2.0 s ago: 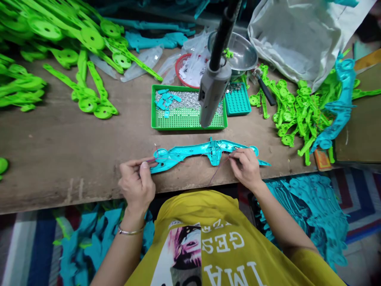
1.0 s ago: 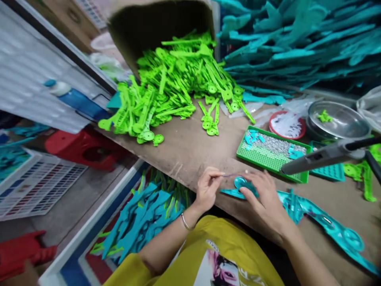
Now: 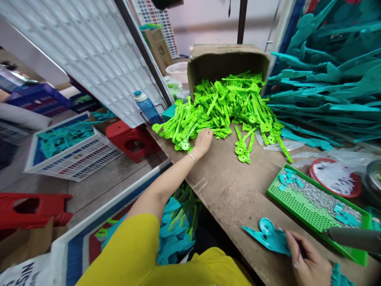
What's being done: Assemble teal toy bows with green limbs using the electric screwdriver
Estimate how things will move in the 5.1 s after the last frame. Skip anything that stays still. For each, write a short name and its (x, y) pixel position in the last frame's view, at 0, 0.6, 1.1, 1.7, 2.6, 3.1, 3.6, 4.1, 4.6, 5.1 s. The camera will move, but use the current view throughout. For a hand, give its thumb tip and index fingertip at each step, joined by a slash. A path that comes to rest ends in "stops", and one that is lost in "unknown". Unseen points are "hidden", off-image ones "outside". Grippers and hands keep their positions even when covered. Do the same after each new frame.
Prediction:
green limb half with open channel: hidden hidden hidden (252, 210) (255, 213) (256, 217) (255, 215) (255, 213) (254, 213) (253, 211)
left hand: (210, 138)/(214, 138) (210, 131)/(213, 132) (212, 129)/(215, 130) (240, 191)/(241, 198) (262, 263)/(275, 231) (262, 227)/(257, 228) (258, 223)/(253, 224) (259, 220)/(253, 223) (261, 223)/(254, 225) (257, 223)/(253, 225)
right hand: (286, 239)/(286, 236) (285, 233)/(282, 231) (284, 231)/(281, 230) (288, 229)/(283, 229) (289, 237)/(284, 239) (271, 232)/(267, 223) (264, 223)/(260, 221) (263, 221)/(260, 219) (275, 223)/(282, 215) (259, 219)/(259, 225)

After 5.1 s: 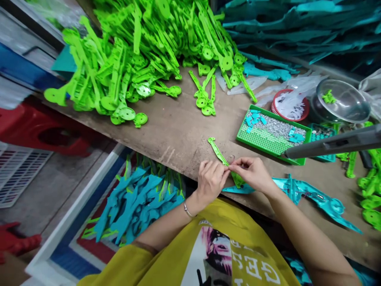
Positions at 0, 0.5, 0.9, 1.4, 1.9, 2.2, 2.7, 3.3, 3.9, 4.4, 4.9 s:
left hand: (229, 169)/(226, 172) (218, 165)/(215, 155) (221, 165)/(214, 153) (234, 171)/(228, 164) (235, 169)/(227, 165) (235, 170)/(226, 165) (234, 171)/(225, 164) (229, 168)/(222, 155) (230, 161)/(222, 157) stops
right hand: (230, 165)/(231, 170) (228, 163)/(231, 168) (230, 164)/(231, 168) (233, 167)/(234, 171) (235, 169)/(234, 172) (236, 171)/(231, 170) (231, 183)/(226, 169) (229, 161)/(224, 162) (227, 159)/(222, 159) (223, 155)/(220, 157) (221, 155)/(215, 155)

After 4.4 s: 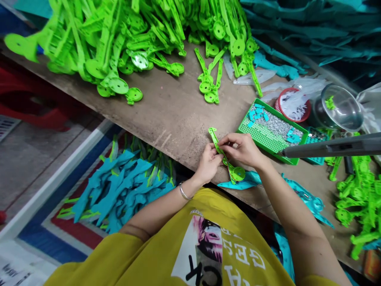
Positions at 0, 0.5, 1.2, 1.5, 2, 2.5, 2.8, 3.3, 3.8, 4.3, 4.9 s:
green limb half with open channel: (221, 153) (220, 153) (218, 148) (217, 147) (216, 144) (215, 141) (223, 156) stops
left hand: (228, 154)/(220, 147) (226, 155)/(219, 147) (224, 151)/(220, 147) (225, 151)/(222, 143) (225, 151)/(220, 145) (225, 148)/(219, 146) (226, 150)/(218, 145) (235, 164)/(224, 152) (235, 162)/(224, 153) stops
right hand: (222, 146)/(219, 147) (220, 146)/(214, 146) (222, 145)/(215, 138) (222, 146)/(218, 135) (221, 147)/(216, 143) (220, 152)/(212, 148) (246, 152)/(239, 142) (245, 186)/(244, 183) (239, 179)/(239, 180) (235, 171)/(235, 174) (238, 171)/(237, 173)

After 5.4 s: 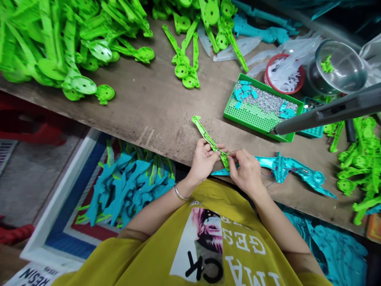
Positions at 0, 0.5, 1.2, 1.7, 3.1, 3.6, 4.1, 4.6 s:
left hand: (225, 151)/(212, 142) (226, 151)/(211, 141) (223, 158)/(211, 135) (236, 174)/(239, 160) (237, 171)/(246, 158) (237, 170)/(247, 158) (238, 171)/(246, 159) (228, 59)/(229, 57)
right hand: (231, 157)/(229, 159) (229, 159)/(228, 163) (238, 160)/(235, 163) (245, 156)/(242, 158) (259, 160)/(249, 160) (268, 161)/(263, 162) stops

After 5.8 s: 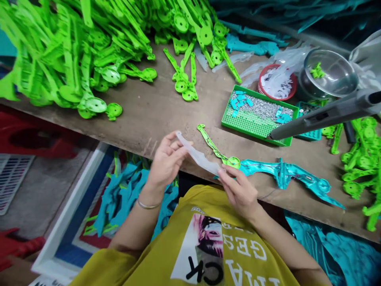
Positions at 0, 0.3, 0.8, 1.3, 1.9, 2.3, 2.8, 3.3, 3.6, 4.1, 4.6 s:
translucent curved plastic insert: (198, 156) (203, 154) (210, 153) (212, 153) (214, 151) (215, 151) (212, 152) (211, 152) (210, 152) (193, 149) (193, 149)
green limb cover half: (193, 75) (193, 75) (193, 75) (193, 75) (193, 75) (193, 75) (193, 75) (193, 75) (191, 75) (202, 96) (210, 137)
left hand: (190, 148)/(183, 136) (204, 147)/(195, 140) (213, 146)/(200, 131) (211, 144)/(200, 127) (212, 144)/(201, 126) (212, 145)/(201, 125) (213, 145)/(203, 126) (210, 140)/(206, 128) (198, 99)/(186, 88) (202, 113)/(192, 98) (189, 130)/(192, 122)
right hand: (224, 181)/(216, 169) (234, 171)/(234, 159) (237, 161)/(231, 153) (235, 161)/(227, 155) (232, 164)/(225, 157) (229, 164)/(225, 159) (227, 165)/(224, 162) (226, 165)/(223, 162) (226, 164)/(223, 162) (232, 137)/(230, 124) (216, 153)/(210, 143)

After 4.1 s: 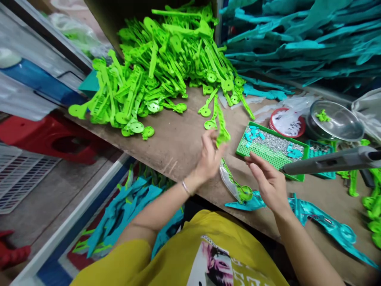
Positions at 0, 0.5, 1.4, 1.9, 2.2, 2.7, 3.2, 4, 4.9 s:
translucent curved plastic insert: (227, 181) (227, 181) (223, 174) (223, 176) (225, 178) (230, 180) (229, 178) (235, 174) (237, 165)
green limb cover half: (222, 127) (225, 162) (229, 170) (228, 170) (227, 172) (226, 172) (228, 175) (232, 171) (235, 168)
left hand: (223, 143)/(215, 130) (209, 155)/(211, 148) (220, 152)/(222, 146) (221, 152)/(219, 145) (224, 152)/(218, 151) (233, 177)/(223, 166) (243, 189)/(233, 181) (257, 202)/(245, 186) (249, 201)/(246, 176)
right hand: (249, 167)/(247, 155) (231, 179)/(226, 169) (227, 174)/(228, 162) (224, 178)/(227, 160) (222, 174)/(222, 173) (223, 173)/(222, 176) (234, 176)/(235, 183) (243, 171)/(245, 180) (294, 155)/(306, 144)

